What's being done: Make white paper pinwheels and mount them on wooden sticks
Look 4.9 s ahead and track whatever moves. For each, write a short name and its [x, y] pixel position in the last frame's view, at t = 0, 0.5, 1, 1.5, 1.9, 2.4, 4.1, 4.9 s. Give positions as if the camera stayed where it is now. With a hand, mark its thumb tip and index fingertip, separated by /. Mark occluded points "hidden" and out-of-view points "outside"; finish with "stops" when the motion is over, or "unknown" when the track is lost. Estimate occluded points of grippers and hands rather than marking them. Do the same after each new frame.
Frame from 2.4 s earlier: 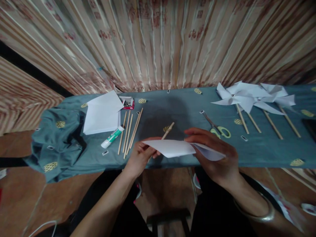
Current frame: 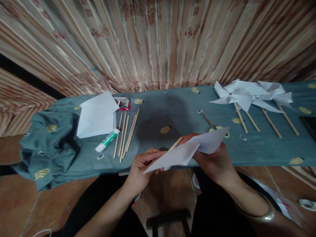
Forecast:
white paper pinwheel: [190, 147] [171, 146] [166, 151] [166, 152] [166, 152] [167, 151] hidden [166, 150]
wooden stick: [173, 147] [163, 187] [164, 193] [169, 192] [170, 191] [169, 190] [168, 188] [167, 188]
left hand: [168, 159]/[169, 163] [171, 167]/[171, 164] [172, 177]/[169, 173] [172, 176]/[170, 173] [172, 176]/[172, 175] [171, 174]/[172, 176] [170, 172]/[172, 174] [169, 172]/[172, 175]
right hand: [184, 148]/[182, 145] [169, 148]/[169, 146] [166, 153]/[169, 153] [167, 153]/[171, 153] [167, 153]/[172, 153] [168, 152]/[171, 149] unknown

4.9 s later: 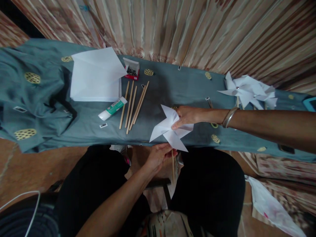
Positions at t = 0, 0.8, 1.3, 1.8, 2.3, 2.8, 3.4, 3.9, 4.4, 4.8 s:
left hand: [178, 145]/[176, 149] [176, 144]/[175, 150] [178, 146]/[177, 147] [178, 146]/[176, 151] [178, 147]/[175, 151] [176, 149]/[179, 156] [174, 148]/[176, 157] stops

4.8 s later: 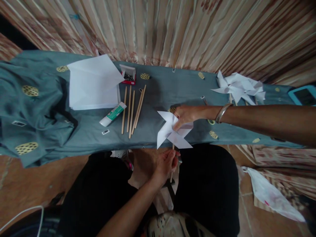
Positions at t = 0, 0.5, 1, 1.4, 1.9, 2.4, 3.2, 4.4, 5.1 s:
white paper pinwheel: [173, 129] [173, 128] [174, 129] [175, 128] [177, 117] [188, 78] [189, 92] [176, 73] [178, 64]
wooden stick: [173, 157] [173, 158] [172, 160] [171, 157] [172, 146] [184, 117] [178, 121] [170, 110] [172, 102]
left hand: [178, 148]/[179, 156] [179, 149]/[180, 156] [179, 153]/[177, 156] [176, 155]/[174, 155] [178, 145]/[175, 148] [192, 119]/[185, 119] [181, 123]/[183, 124] [171, 111]/[173, 111] [174, 112]/[173, 110]
right hand: [174, 130]/[177, 128] [174, 131]/[176, 129] [174, 130]/[177, 127] [174, 127]/[176, 126] [192, 99]/[185, 101] [212, 89]/[206, 87] [208, 94]/[236, 62] [185, 105]/[181, 106] [167, 121]/[168, 128]

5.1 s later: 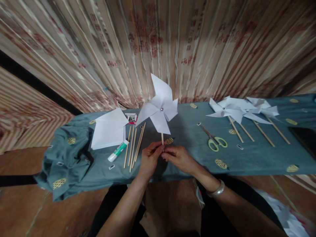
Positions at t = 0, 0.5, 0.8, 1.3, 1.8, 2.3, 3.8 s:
white paper pinwheel: [161, 109] [176, 115] [181, 117] [175, 114] [184, 120] [175, 115] [175, 117]
wooden stick: [162, 137] [170, 143] [173, 144] [169, 141] [174, 146] [170, 141] [168, 144]
left hand: [165, 146]/[166, 143] [170, 151]/[172, 150] [173, 152]/[175, 152] [170, 149]/[172, 148] [173, 155]/[176, 155] [169, 151]/[172, 150] [167, 152]/[170, 151]
right hand: [161, 154]/[164, 161] [204, 124]/[205, 104] [202, 127]/[200, 109] [185, 140]/[178, 131] [204, 127]/[204, 107] [189, 138]/[181, 127] [185, 143]/[175, 134]

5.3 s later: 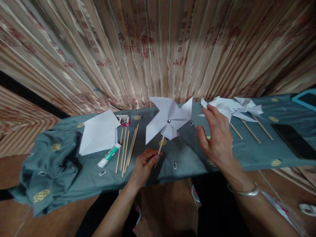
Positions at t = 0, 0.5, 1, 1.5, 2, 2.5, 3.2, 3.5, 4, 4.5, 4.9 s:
white paper pinwheel: [169, 121] [178, 126] [161, 114] [175, 97] [211, 102] [204, 108] stops
wooden stick: [161, 146] [165, 150] [161, 141] [180, 126] [222, 123] [217, 126] stops
square white paper sheet: [101, 127] [101, 127] [101, 127] [101, 127] [101, 127] [101, 127] [101, 127] [99, 131] [122, 133] [168, 151] [177, 154]
left hand: [159, 155]/[162, 155] [162, 159]/[166, 159] [163, 151]/[165, 150] [172, 148]/[170, 141] [165, 149]/[164, 143] [161, 149]/[160, 144] [134, 152]/[138, 150] [120, 149]/[126, 148] [128, 157]/[135, 157] [148, 163]/[157, 149] [162, 162]/[167, 159]
right hand: [199, 128]/[200, 109] [201, 131]/[193, 115] [166, 158]/[165, 162] [180, 143]/[182, 147] [222, 132]/[226, 134] [217, 135]/[222, 138] [138, 134]/[140, 136] [114, 130]/[113, 129] [143, 133]/[140, 131] [190, 162]/[184, 161] [191, 171]/[187, 163]

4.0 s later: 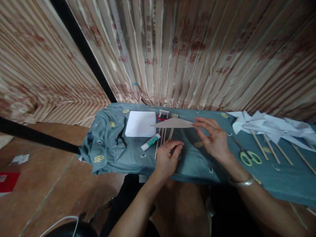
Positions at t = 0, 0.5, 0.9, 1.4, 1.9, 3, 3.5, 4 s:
square white paper sheet: [174, 123] [210, 151] [217, 156] [216, 153] [212, 154] [211, 152] [212, 155] [215, 155]
left hand: [182, 145]/[187, 146] [186, 157]/[197, 147] [199, 160]/[203, 159] [204, 158]/[207, 148] [211, 180]/[213, 161] [209, 180]/[212, 160] [200, 177]/[205, 160] [197, 171]/[199, 152]
right hand: [195, 128]/[190, 126] [233, 168]/[226, 165] [233, 177]/[228, 168] [225, 160]/[223, 150] [225, 160]/[219, 154] [218, 162]/[218, 152] [239, 171]/[234, 158] [233, 167]/[230, 159]

